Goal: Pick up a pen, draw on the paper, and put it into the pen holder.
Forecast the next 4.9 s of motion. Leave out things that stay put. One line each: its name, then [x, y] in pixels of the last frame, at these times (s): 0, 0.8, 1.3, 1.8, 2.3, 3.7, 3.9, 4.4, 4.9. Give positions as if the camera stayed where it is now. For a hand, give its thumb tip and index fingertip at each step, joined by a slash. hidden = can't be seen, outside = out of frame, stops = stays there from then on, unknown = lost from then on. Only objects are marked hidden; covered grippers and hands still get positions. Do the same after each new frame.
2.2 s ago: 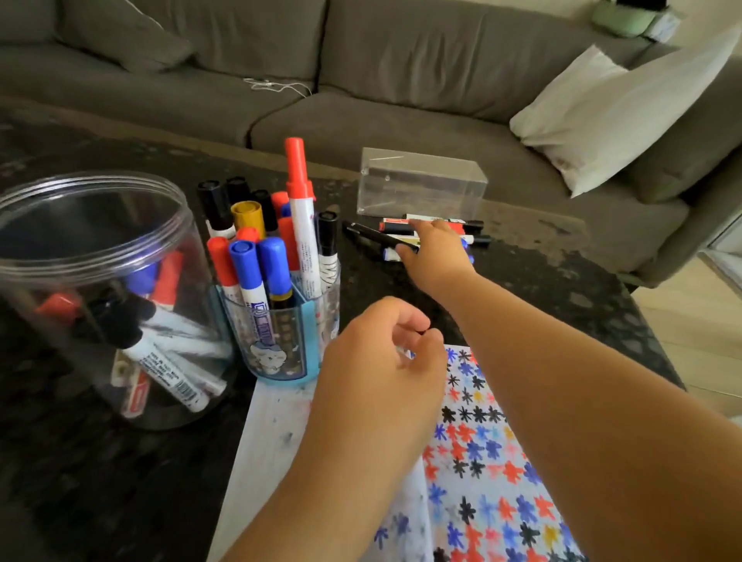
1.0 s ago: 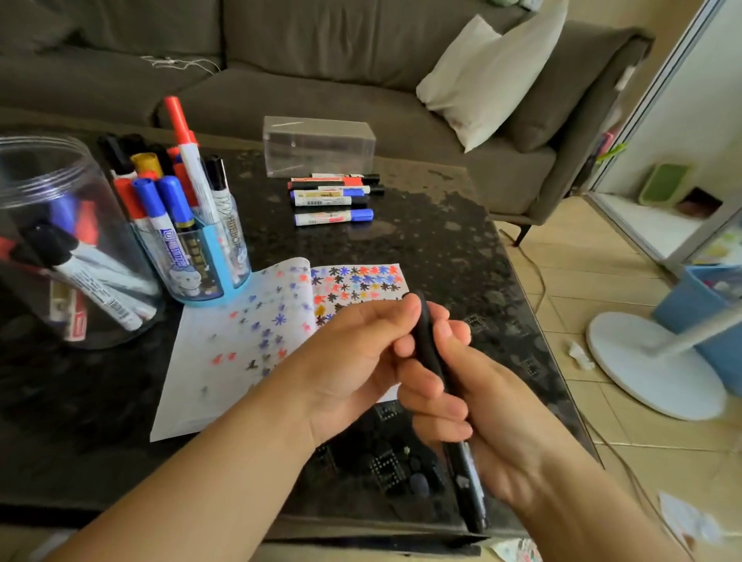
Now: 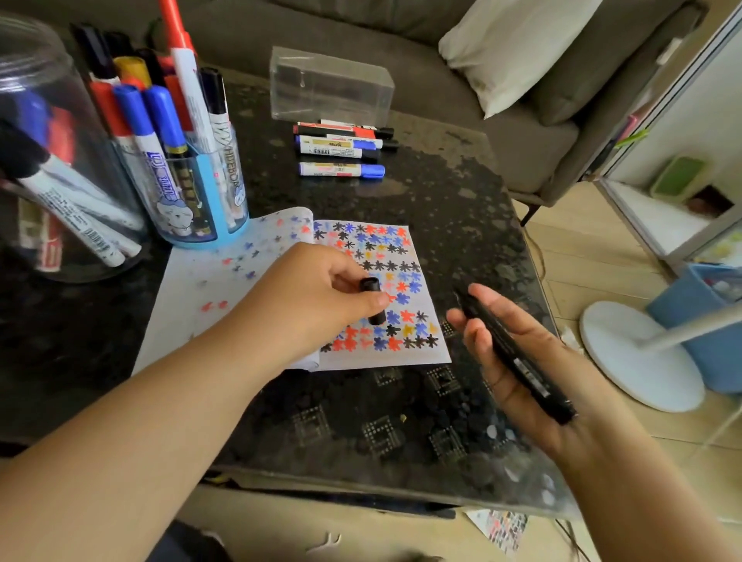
black permanent marker: [515, 358] [436, 294] [411, 249] [396, 241] [427, 346] [404, 351] [410, 348] [464, 308] [473, 294]
left hand: [398, 295]/[388, 287] [333, 283]/[325, 277] [324, 267]/[314, 264] [329, 261]/[321, 260] [333, 285]/[328, 276] [334, 290]/[324, 282] [332, 289]/[324, 279] [329, 253]/[340, 261] [374, 296]/[381, 317]
right hand: [481, 316]/[466, 289] [370, 334]/[364, 305] [399, 271]/[406, 251] [394, 244]/[396, 227] [392, 311]/[375, 324] [333, 340]/[357, 362] [343, 336]/[364, 356] [412, 273]/[413, 299] [435, 264]/[460, 310]

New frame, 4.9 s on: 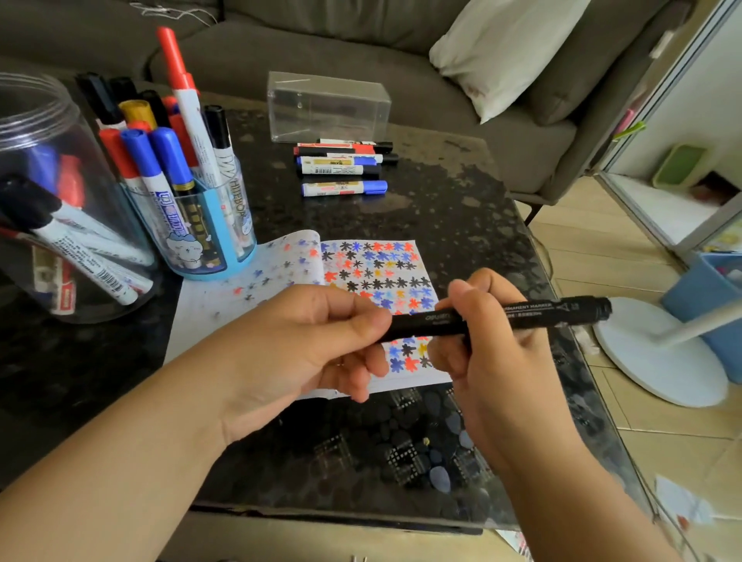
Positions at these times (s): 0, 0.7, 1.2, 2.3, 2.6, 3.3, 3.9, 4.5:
black permanent marker: [493, 317] [430, 306] [270, 304] hidden hidden hidden hidden [91, 225]
blue-capped marker with gold label: [344, 188] [344, 188] [344, 188] [344, 188] [344, 188] [408, 184] [448, 382] [424, 367]
left hand: [393, 326]/[401, 346] [372, 296]/[378, 306] [215, 232]/[214, 227] [239, 197]/[245, 196] [335, 215]/[344, 217] [333, 199]/[347, 196] [439, 287]/[465, 310] [415, 271]/[432, 296]
right hand: [451, 288]/[481, 334] [445, 275]/[430, 306] [171, 282]/[149, 242] [329, 186]/[327, 175] [365, 187]/[369, 165] [404, 173]/[414, 166] [432, 318]/[410, 353] [404, 313]/[409, 361]

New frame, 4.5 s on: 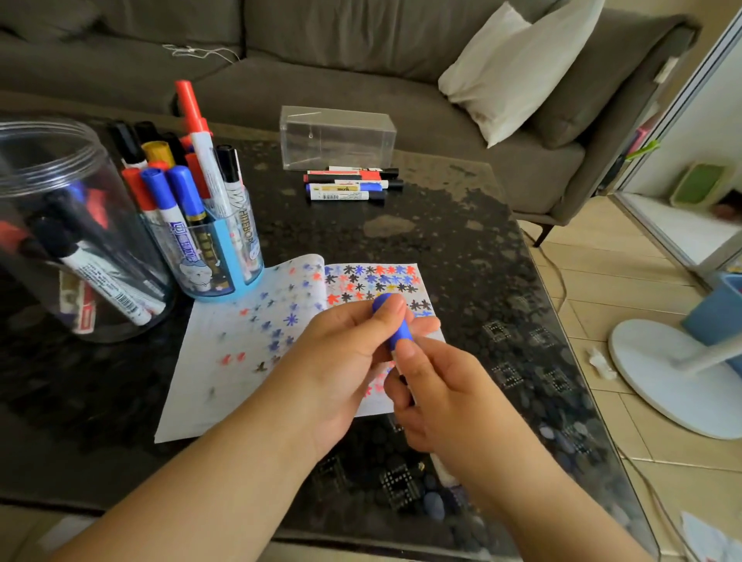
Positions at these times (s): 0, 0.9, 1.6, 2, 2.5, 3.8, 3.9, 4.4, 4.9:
blue-capped marker with gold label: [414, 392] [386, 349] [394, 354] [419, 397] [422, 422] [429, 410] [432, 410] [428, 411] [437, 404]
left hand: [406, 298]/[423, 322] [379, 306]/[401, 323] [380, 306]/[394, 332] [401, 305]/[433, 327] [354, 280]/[363, 293] [368, 370]/[362, 350] [369, 370]/[363, 348] [369, 368]/[362, 352] [369, 362]/[365, 343]
right hand: [395, 338]/[398, 385] [375, 337]/[375, 350] [385, 354]/[389, 362] [396, 334]/[387, 383] [396, 366]/[375, 388] [359, 394]/[374, 405] [364, 402]/[380, 412] [362, 397]/[375, 408] [373, 393]/[388, 406]

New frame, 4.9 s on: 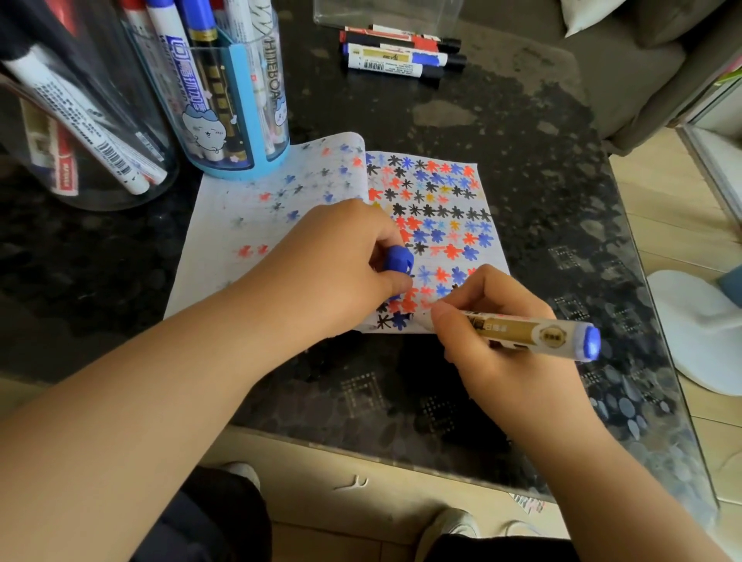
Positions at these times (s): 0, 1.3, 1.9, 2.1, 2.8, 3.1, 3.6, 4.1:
blue-capped marker with gold label: [510, 331] [569, 276] [366, 183] [288, 167] hidden outside [81, 31] [81, 31]
left hand: [423, 273]/[417, 249] [505, 265]/[491, 304] [328, 102]/[319, 155] [251, 42]/[257, 70] outside outside [192, 86]/[189, 84] [402, 92]/[401, 85]
right hand: [431, 309]/[447, 326] [569, 235]/[615, 285] [478, 221]/[484, 215] [359, 236]/[359, 171] unknown

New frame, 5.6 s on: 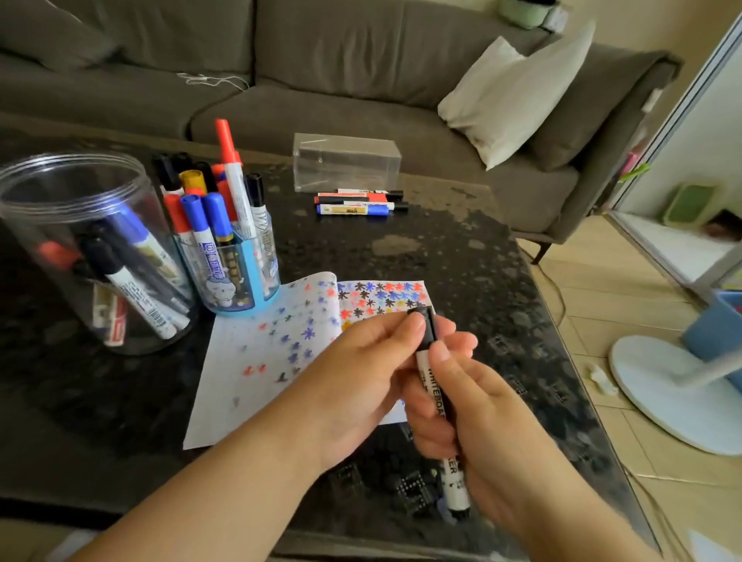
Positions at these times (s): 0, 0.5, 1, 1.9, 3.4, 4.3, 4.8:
white whiteboard marker with black cap: [439, 411] [440, 402] [490, 377] [473, 403] [464, 407] [485, 361] [502, 361]
left hand: [423, 318]/[459, 335] [354, 273]/[370, 280] [347, 295]/[362, 313] [364, 320]/[362, 334] [369, 327]/[365, 337] [377, 337]/[391, 335] [415, 392]/[417, 413]
right hand: [432, 345]/[411, 395] [413, 351]/[413, 405] [446, 380]/[422, 363] [397, 389]/[417, 411] [391, 398]/[411, 415] [445, 342]/[437, 361] [465, 337]/[474, 376]

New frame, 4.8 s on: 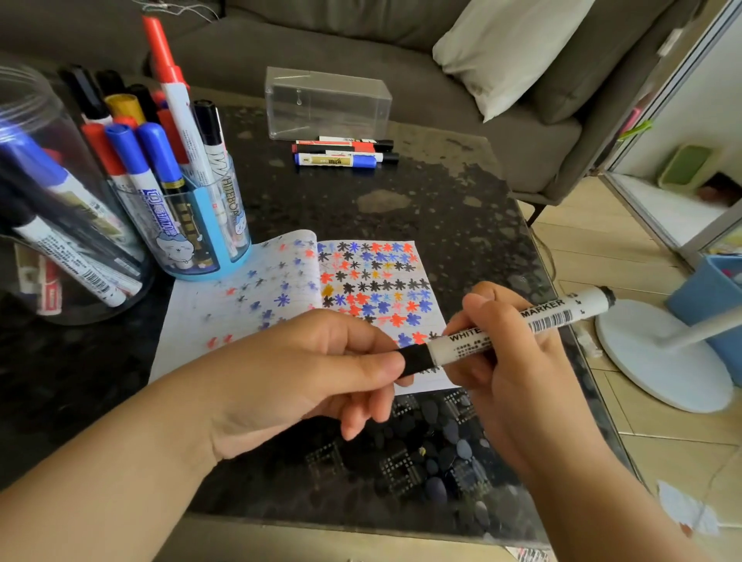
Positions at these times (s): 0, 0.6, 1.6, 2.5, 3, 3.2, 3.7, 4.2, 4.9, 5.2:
white whiteboard marker with black cap: [504, 331] [435, 308] outside outside hidden hidden hidden hidden hidden hidden
blue-capped marker with gold and red label: [335, 160] [335, 160] [335, 160] [335, 160] [335, 160] [335, 160] [335, 160] [336, 168] [465, 354] [427, 363]
left hand: [403, 371]/[406, 393] [375, 324]/[379, 343] outside [27, 222]/[3, 211] [70, 232]/[65, 224] [173, 241]/[179, 242] [303, 187]/[310, 185] [310, 198]/[321, 195] [420, 236]/[442, 272] [404, 259]/[443, 278]
right hand: [466, 305]/[473, 350] [440, 284]/[406, 343] outside outside [50, 54]/[11, 37] [267, 172]/[251, 157] [358, 191]/[368, 159] [352, 176]/[358, 161] [456, 288]/[410, 316] [409, 294]/[385, 336]

